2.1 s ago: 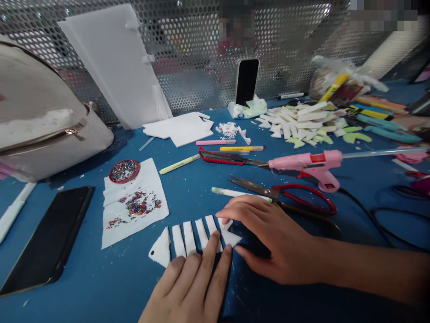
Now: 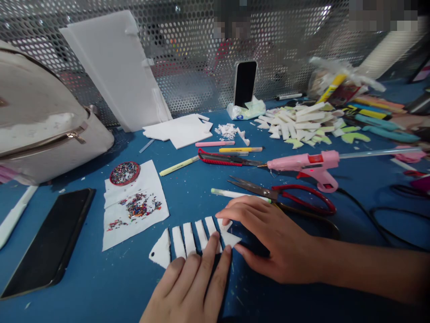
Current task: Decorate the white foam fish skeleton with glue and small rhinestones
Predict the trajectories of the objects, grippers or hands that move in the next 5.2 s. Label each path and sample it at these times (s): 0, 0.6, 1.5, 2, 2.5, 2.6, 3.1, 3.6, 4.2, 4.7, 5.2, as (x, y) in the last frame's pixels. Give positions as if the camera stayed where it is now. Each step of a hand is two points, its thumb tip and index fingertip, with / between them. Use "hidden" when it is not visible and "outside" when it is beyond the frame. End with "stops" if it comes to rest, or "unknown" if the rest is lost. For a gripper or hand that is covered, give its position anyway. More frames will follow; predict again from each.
left hand: (234, 308)/(228, 250) (233, 307)/(227, 250) (235, 308)/(227, 251) (233, 309)/(227, 252) outside/(229, 254) outside/(230, 253) outside/(227, 251) outside/(228, 253) outside/(230, 253) unknown
right hand: (241, 243)/(220, 221) (241, 244)/(220, 223) (241, 243)/(220, 221) (241, 243)/(221, 222) (241, 247)/(220, 229) (242, 249)/(220, 230) (185, 231)/(155, 223) (196, 190)/(177, 178) (239, 232)/(220, 214) (240, 229)/(219, 217) (239, 230)/(218, 217)

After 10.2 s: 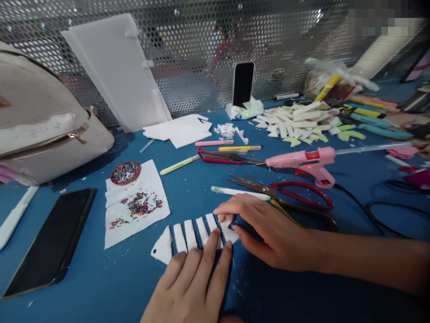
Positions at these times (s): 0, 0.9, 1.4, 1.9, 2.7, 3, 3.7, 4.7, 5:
right hand: (238, 228)/(218, 216) (239, 224)/(218, 209) (240, 223)/(219, 206) (239, 222)/(218, 205) (241, 219)/(218, 204) (241, 221)/(219, 204) (240, 222)/(219, 210) (241, 224)/(218, 214) (241, 225)/(218, 214)

